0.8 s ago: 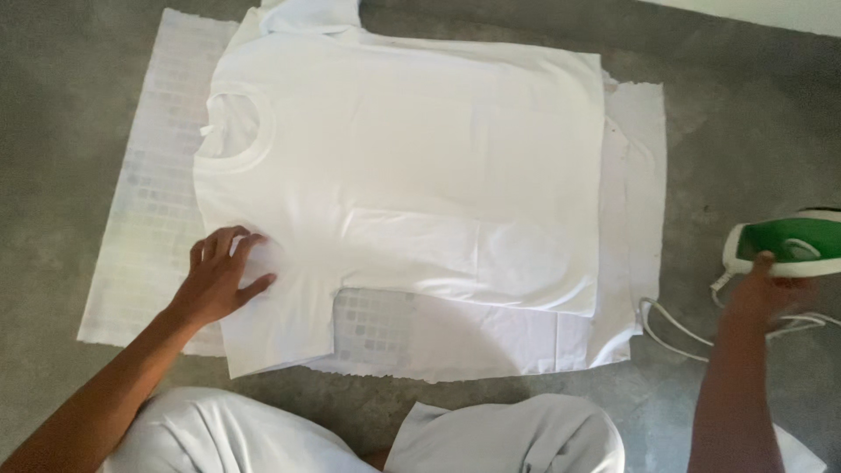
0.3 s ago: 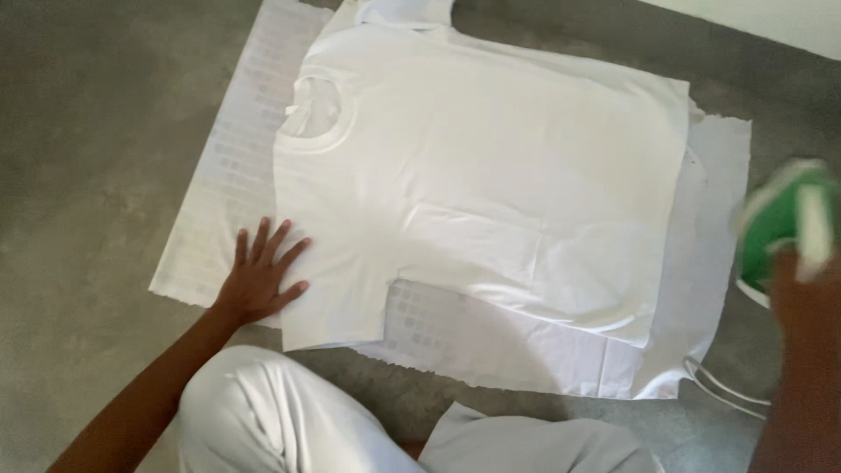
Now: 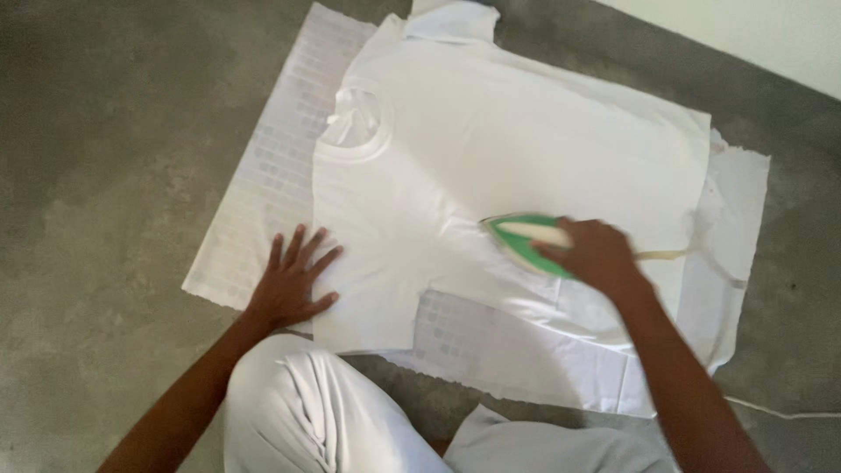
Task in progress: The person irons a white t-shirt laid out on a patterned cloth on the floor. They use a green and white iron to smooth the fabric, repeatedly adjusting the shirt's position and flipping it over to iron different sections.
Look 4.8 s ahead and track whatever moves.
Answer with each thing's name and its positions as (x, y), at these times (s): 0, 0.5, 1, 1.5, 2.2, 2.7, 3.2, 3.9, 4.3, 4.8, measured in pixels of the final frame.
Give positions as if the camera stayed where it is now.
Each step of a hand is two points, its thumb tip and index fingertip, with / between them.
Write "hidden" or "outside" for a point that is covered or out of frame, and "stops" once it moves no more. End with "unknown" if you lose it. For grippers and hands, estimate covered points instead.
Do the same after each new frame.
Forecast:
green and white iron: (541, 246) (383, 214) (351, 203) (365, 278) (365, 321) (430, 272) (561, 289) (628, 324) (597, 296) (643, 269)
left hand: (336, 297)/(340, 250) (326, 301)/(318, 237) (321, 301)/(312, 238) (304, 268)/(318, 239) (321, 275)/(316, 236) (319, 275)/(316, 236) (314, 269)/(323, 230) (482, 319)/(495, 275) (482, 330)/(513, 311) (486, 334)/(507, 313)
right hand: (537, 248)/(561, 233) (358, 207)/(403, 202) (327, 192)/(371, 189) (344, 298)/(376, 273) (339, 354)/(368, 330) (412, 270)/(446, 260) (537, 285)/(563, 273) (605, 319)/(622, 308) (570, 295)/(596, 285) (620, 250)/(647, 252)

